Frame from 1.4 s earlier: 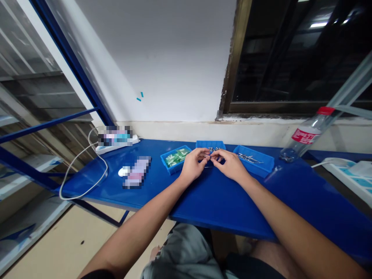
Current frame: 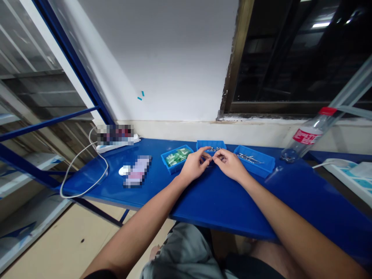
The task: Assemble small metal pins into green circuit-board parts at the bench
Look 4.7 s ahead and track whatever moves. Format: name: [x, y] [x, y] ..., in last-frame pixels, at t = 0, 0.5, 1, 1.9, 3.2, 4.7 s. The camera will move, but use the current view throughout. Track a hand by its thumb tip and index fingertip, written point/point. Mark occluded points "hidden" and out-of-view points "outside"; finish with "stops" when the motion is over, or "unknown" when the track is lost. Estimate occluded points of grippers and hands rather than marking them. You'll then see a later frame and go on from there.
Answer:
small metal pin: [212, 158] [211, 157] [212, 154] [218, 151] [212, 157] [213, 158]
left hand: [209, 161]/[212, 148] [211, 157]/[202, 140] [211, 157]/[208, 143] [206, 163]/[211, 164] [213, 159]/[213, 155] [214, 157]/[213, 155]
right hand: [215, 158]/[213, 160] [211, 158]/[212, 159] [212, 154]/[214, 155] [218, 152]/[217, 152] [214, 160]/[210, 158] [212, 158]/[211, 160]

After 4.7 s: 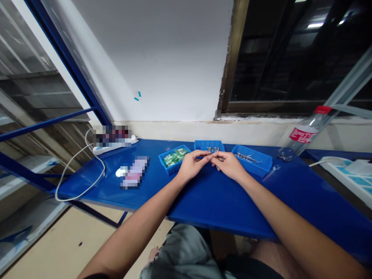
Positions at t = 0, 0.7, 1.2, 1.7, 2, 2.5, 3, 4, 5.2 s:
small metal pin: [211, 158] [221, 150] [221, 151] [217, 151] [209, 157] [210, 158] [206, 159] stops
left hand: [212, 158]/[211, 155] [213, 164]/[216, 159] [220, 174]/[224, 168] [208, 164]/[213, 163] [208, 161]/[210, 147] [206, 163]/[210, 143] [205, 161]/[205, 147] [206, 163]/[209, 160] [206, 163]/[208, 159]
right hand: [210, 159]/[209, 160] [225, 143]/[223, 144] [227, 143]/[222, 145] [218, 147]/[216, 150] [210, 157]/[210, 156] [210, 163]/[214, 159] [206, 161]/[207, 160] stops

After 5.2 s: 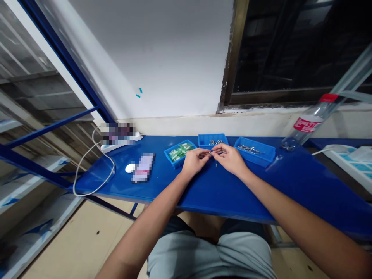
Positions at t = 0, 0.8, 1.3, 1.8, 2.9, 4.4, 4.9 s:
small metal pin: [210, 153] [219, 144] [211, 146] [209, 152] [211, 150] [213, 149] [210, 153]
left hand: [210, 155]/[212, 152] [208, 154]/[211, 146] [208, 151]/[210, 147] [208, 151]/[211, 147] [211, 155]/[209, 143] [212, 152]/[213, 148] [210, 156]/[209, 142]
right hand: [212, 153]/[212, 151] [221, 147]/[217, 144] [215, 150]/[209, 147] [212, 160]/[207, 161] [213, 150]/[211, 145] [216, 152]/[214, 148] [212, 153]/[211, 153]

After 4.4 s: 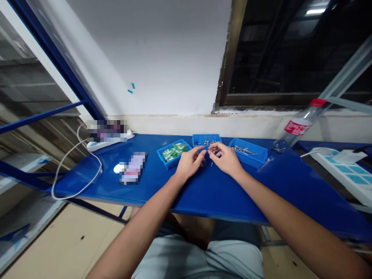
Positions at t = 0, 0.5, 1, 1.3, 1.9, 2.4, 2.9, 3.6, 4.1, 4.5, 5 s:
small metal pin: [208, 150] [204, 154] [207, 155] [205, 154] [216, 146] [218, 145] [209, 147] [207, 151] [204, 153] [206, 156] [205, 153]
left hand: [206, 153]/[207, 148] [204, 157]/[204, 143] [205, 159]/[208, 145] [204, 152]/[197, 142] [208, 158]/[210, 152] [212, 170]/[219, 169] [202, 160]/[208, 151] [206, 153]/[204, 143] [203, 156]/[205, 151] [203, 161]/[204, 156] [204, 153]/[201, 146]
right hand: [210, 153]/[208, 149] [206, 154]/[205, 154] [210, 154]/[211, 158] [206, 156]/[205, 161] [221, 138]/[213, 144] [225, 137]/[217, 141] [211, 147]/[210, 148] [209, 155]/[205, 150] [206, 156]/[204, 154] [208, 157]/[207, 158] [206, 154]/[205, 160]

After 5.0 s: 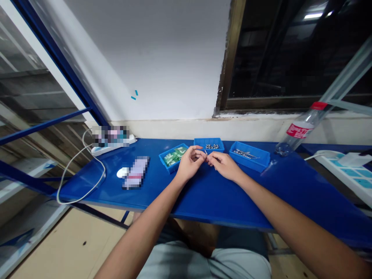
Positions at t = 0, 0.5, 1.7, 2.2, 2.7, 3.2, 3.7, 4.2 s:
left hand: [206, 157]/[203, 150] [209, 158]/[210, 154] [204, 166]/[212, 166] [188, 146]/[194, 141] [193, 148]/[197, 143] [195, 148]/[198, 144] [182, 143]/[191, 142] [205, 158]/[207, 156]
right hand: [208, 158]/[207, 164] [208, 158]/[207, 159] [211, 150]/[211, 154] [207, 156]/[205, 157] [191, 177]/[188, 171] [194, 172]/[191, 166] [202, 167]/[195, 160] [208, 163]/[204, 165]

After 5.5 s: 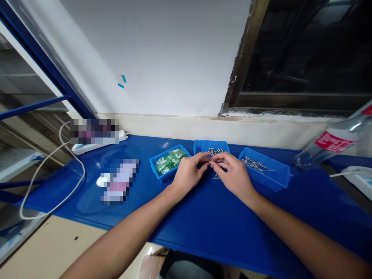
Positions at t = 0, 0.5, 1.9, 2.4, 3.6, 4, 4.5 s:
small metal pin: [209, 160] [213, 163] [212, 167] [213, 167] [220, 155] [214, 165] [216, 167]
left hand: [209, 165]/[215, 156] [209, 166]/[215, 157] [209, 169]/[216, 158] [212, 169]/[215, 166] [215, 180]/[222, 180] [213, 169]/[210, 161] [217, 172]/[213, 159]
right hand: [213, 164]/[213, 161] [216, 167]/[214, 163] [215, 169]/[214, 164] [216, 170]/[213, 168] [223, 161]/[218, 153] [219, 169]/[212, 165] [218, 171]/[212, 168]

